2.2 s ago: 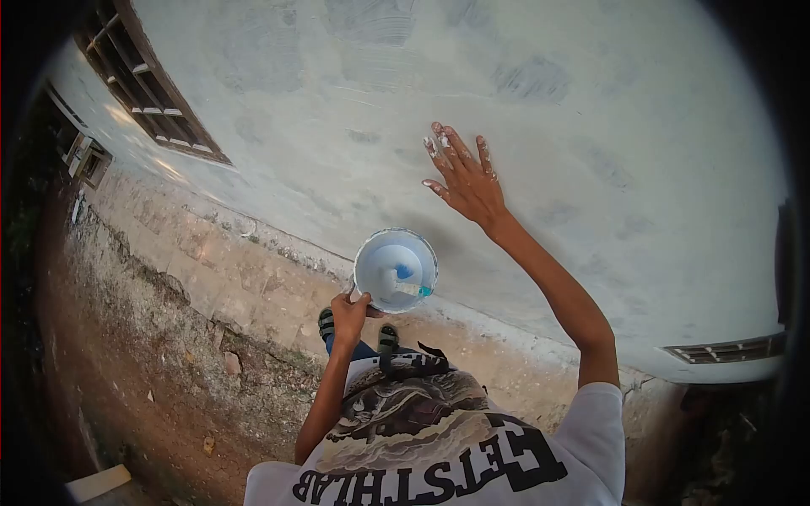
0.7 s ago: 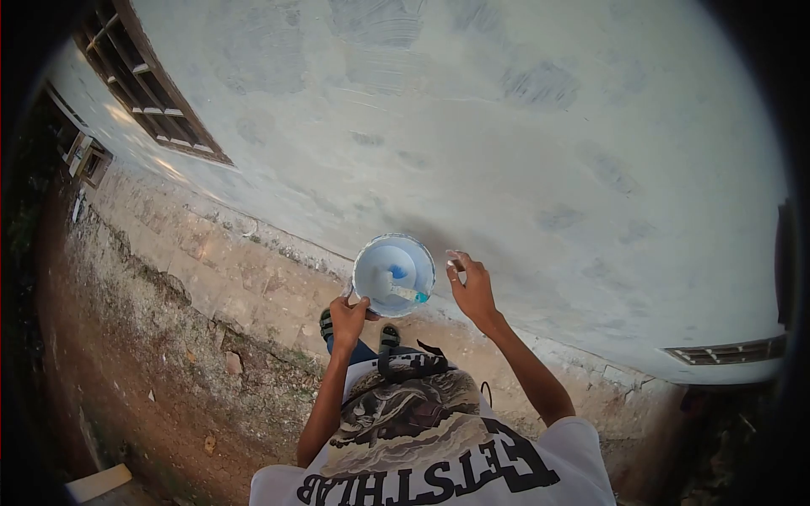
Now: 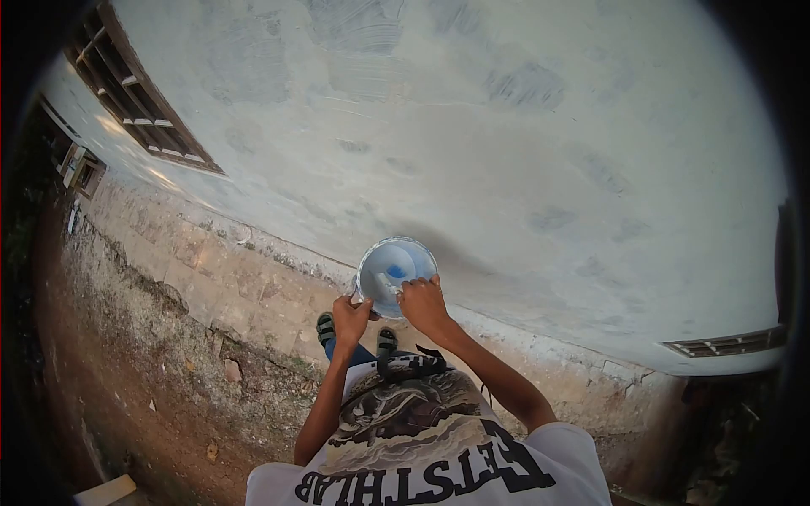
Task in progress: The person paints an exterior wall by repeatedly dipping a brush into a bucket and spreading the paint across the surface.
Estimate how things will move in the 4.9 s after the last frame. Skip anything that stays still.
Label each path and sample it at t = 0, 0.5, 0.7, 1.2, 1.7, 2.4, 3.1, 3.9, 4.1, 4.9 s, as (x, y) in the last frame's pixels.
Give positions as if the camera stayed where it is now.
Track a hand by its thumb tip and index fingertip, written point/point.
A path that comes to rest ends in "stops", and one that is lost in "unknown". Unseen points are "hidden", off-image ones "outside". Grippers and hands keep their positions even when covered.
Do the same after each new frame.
small light blue paint bucket: (397, 276) (398, 271) (398, 270) (392, 275) (383, 287) (388, 290) (413, 303) (415, 311) (411, 316) (416, 306)
paintbrush coated in white paint: (394, 288) (399, 276) (408, 276) (477, 231) (453, 176) (460, 172) (492, 207) (528, 248) (467, 255) (474, 309)
left hand: (369, 299)/(366, 300) (371, 294)/(369, 297) (370, 292)/(367, 296) (365, 295)/(363, 298) (352, 302)/(351, 301) (360, 311)/(358, 307) (390, 330)/(389, 328) (396, 339)/(391, 336) (394, 345)/(390, 341) (398, 333)/(393, 332)
right hand: (402, 296)/(408, 294) (417, 287)/(421, 286) (428, 288)/(428, 291) (486, 272)/(489, 258) (483, 219)/(489, 198) (492, 214)/(493, 192) (514, 240)/(516, 225) (529, 280)/(535, 265) (488, 283)/(488, 266) (495, 327)/(497, 312)

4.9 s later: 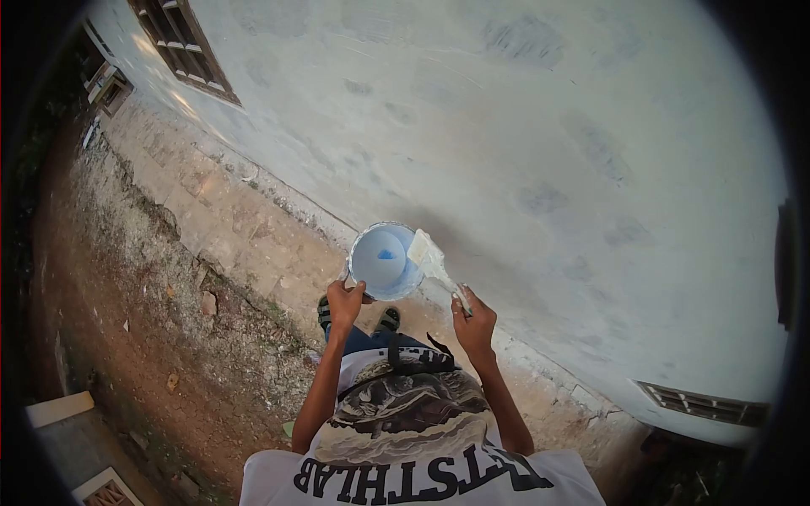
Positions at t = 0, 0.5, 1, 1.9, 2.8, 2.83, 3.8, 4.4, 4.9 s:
small light blue paint bucket: (386, 261) (400, 266) (395, 258) (385, 243) (358, 230) (358, 230) (337, 234) (359, 241) (376, 257)
paintbrush coated in white paint: (440, 273) (394, 269) (403, 259) (425, 174) (433, 169) (438, 168) (419, 179) (456, 187) (420, 184)
left hand: (361, 283)/(357, 283) (377, 286)/(371, 283) (370, 279)/(364, 273) (362, 261)/(361, 261) (335, 245)/(335, 246) (335, 244)/(334, 246) (315, 246)/(315, 247) (335, 257)/(335, 257) (353, 275)/(352, 273)
right hand: (459, 298)/(465, 283) (395, 285)/(402, 280) (423, 273)/(420, 276) (452, 185)/(440, 191) (461, 186)/(443, 187) (462, 189)/(443, 190) (442, 207)/(448, 195) (476, 217)/(483, 206) (434, 202)/(439, 192)

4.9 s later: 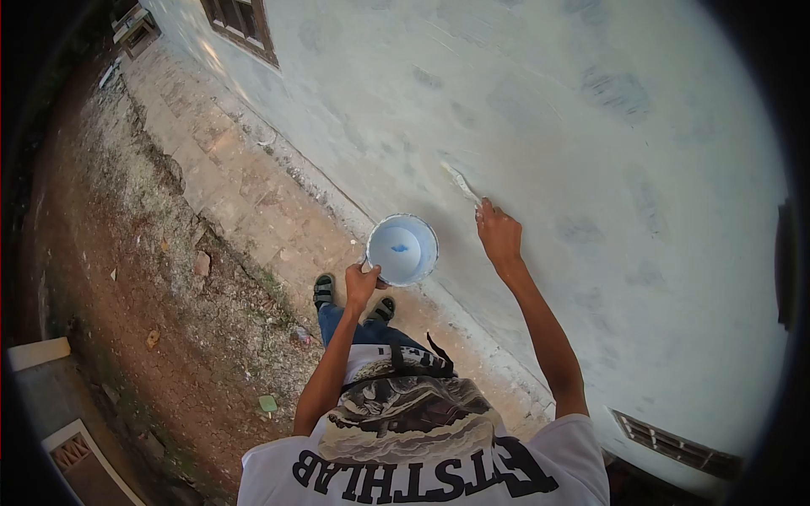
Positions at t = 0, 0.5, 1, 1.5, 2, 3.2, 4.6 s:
small light blue paint bucket: (402, 250) (398, 250) (390, 243) (386, 244) (403, 249) (386, 232) (376, 227)
paintbrush coated in white paint: (467, 190) (504, 200) (495, 177) (419, 263) (394, 263) stops
left hand: (377, 265)/(375, 263) (374, 267)/(371, 263) (364, 257)/(362, 253) (358, 261)/(354, 252) (374, 271)/(370, 264) (356, 259)/(354, 250) (346, 258)/(344, 245)
right hand: (477, 211)/(484, 202) (519, 225)/(526, 216) (514, 206)/(521, 195) (442, 283)/(448, 276) (393, 268)/(400, 264) (411, 276)/(417, 267) (413, 298)/(420, 287)

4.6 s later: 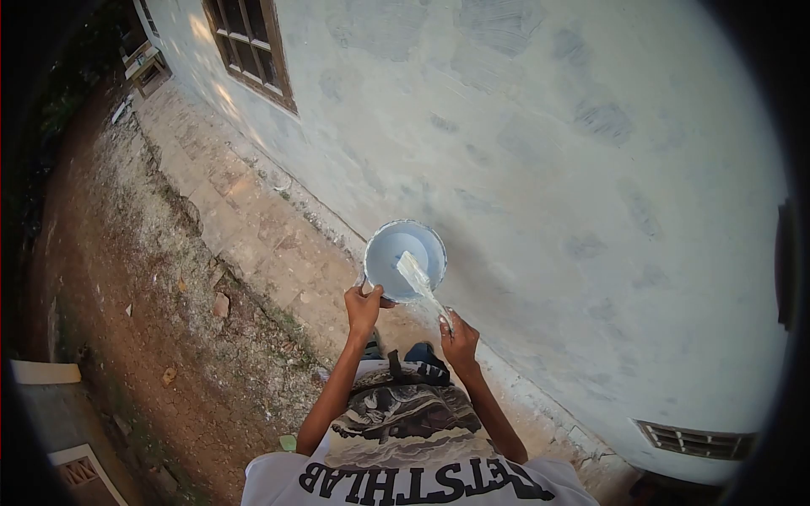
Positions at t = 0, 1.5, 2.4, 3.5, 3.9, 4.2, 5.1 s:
small light blue paint bucket: (405, 261) (408, 265) (399, 272) (412, 280) (411, 282) (410, 280) (409, 275)
paintbrush coated in white paint: (424, 288) (449, 267) (545, 258) (546, 250) (554, 277) (544, 242) (561, 249)
left hand: (380, 290)/(376, 279) (384, 288)/(379, 284) (377, 296)/(369, 288) (388, 302)/(381, 296) stops
right hand: (443, 322)/(450, 312) (462, 291)/(466, 290) (555, 282)/(561, 286) (560, 271)/(567, 278) (563, 300)/(568, 302) (559, 265)/(565, 268) (574, 272)/(582, 277)

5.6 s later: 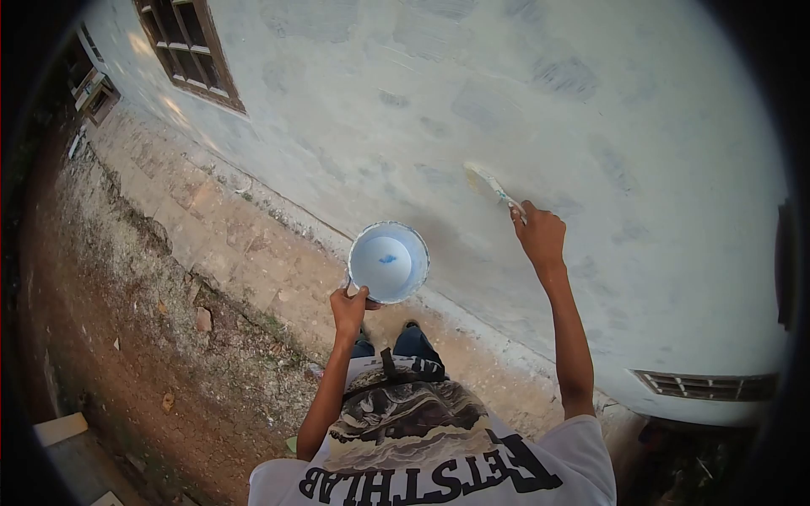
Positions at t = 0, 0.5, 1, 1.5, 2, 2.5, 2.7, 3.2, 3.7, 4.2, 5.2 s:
small light blue paint bucket: (389, 262) (379, 265) (389, 261) (406, 270) (415, 270) (436, 274) (444, 275) (452, 274) (445, 265) (413, 258) (395, 250)
paintbrush coated in white paint: (497, 190) (496, 193) (484, 276) (390, 284) (416, 282) (454, 290) (458, 291) (450, 286) (512, 285) (525, 246) (526, 258)
left hand: (366, 287)/(362, 287) (358, 290)/(352, 286) (364, 284)/(359, 283) (378, 292)/(372, 290) (388, 289)/(381, 290) (410, 288)/(403, 284) (417, 287)/(410, 289) (425, 288)/(417, 291) (422, 281)/(416, 280) (384, 270)/(381, 267) (366, 259)/(365, 258)
right hand: (515, 209)/(526, 217) (515, 211)/(524, 214) (506, 293)/(503, 303) (398, 291)/(405, 296) (431, 296)/(425, 303) (467, 308)/(453, 316) (471, 310)/(457, 318) (461, 303)/(448, 311) (517, 306)/(505, 310) (530, 256)/(519, 252) (526, 282)/(513, 276)

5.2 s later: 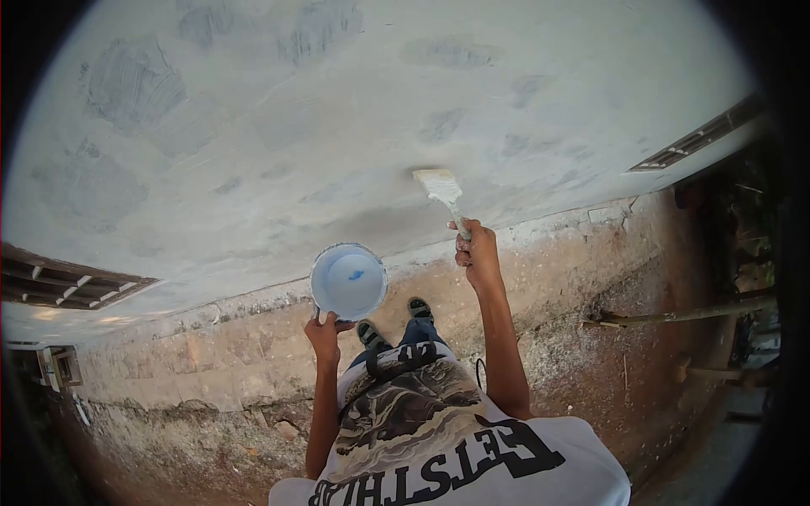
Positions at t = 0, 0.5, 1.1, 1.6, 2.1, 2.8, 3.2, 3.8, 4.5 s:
paintbrush coated in white paint: (449, 200) (426, 183) (412, 196) (357, 290) (356, 286) (415, 201) (438, 184) (427, 169) (414, 199)
right hand: (468, 219)/(452, 225) (443, 196)/(427, 203) (426, 210)/(414, 221) (361, 301)/(371, 300) (371, 295)/(375, 293) (431, 205)/(416, 211) (464, 207)/(439, 210) (457, 180)/(434, 187) (428, 198)/(415, 209)

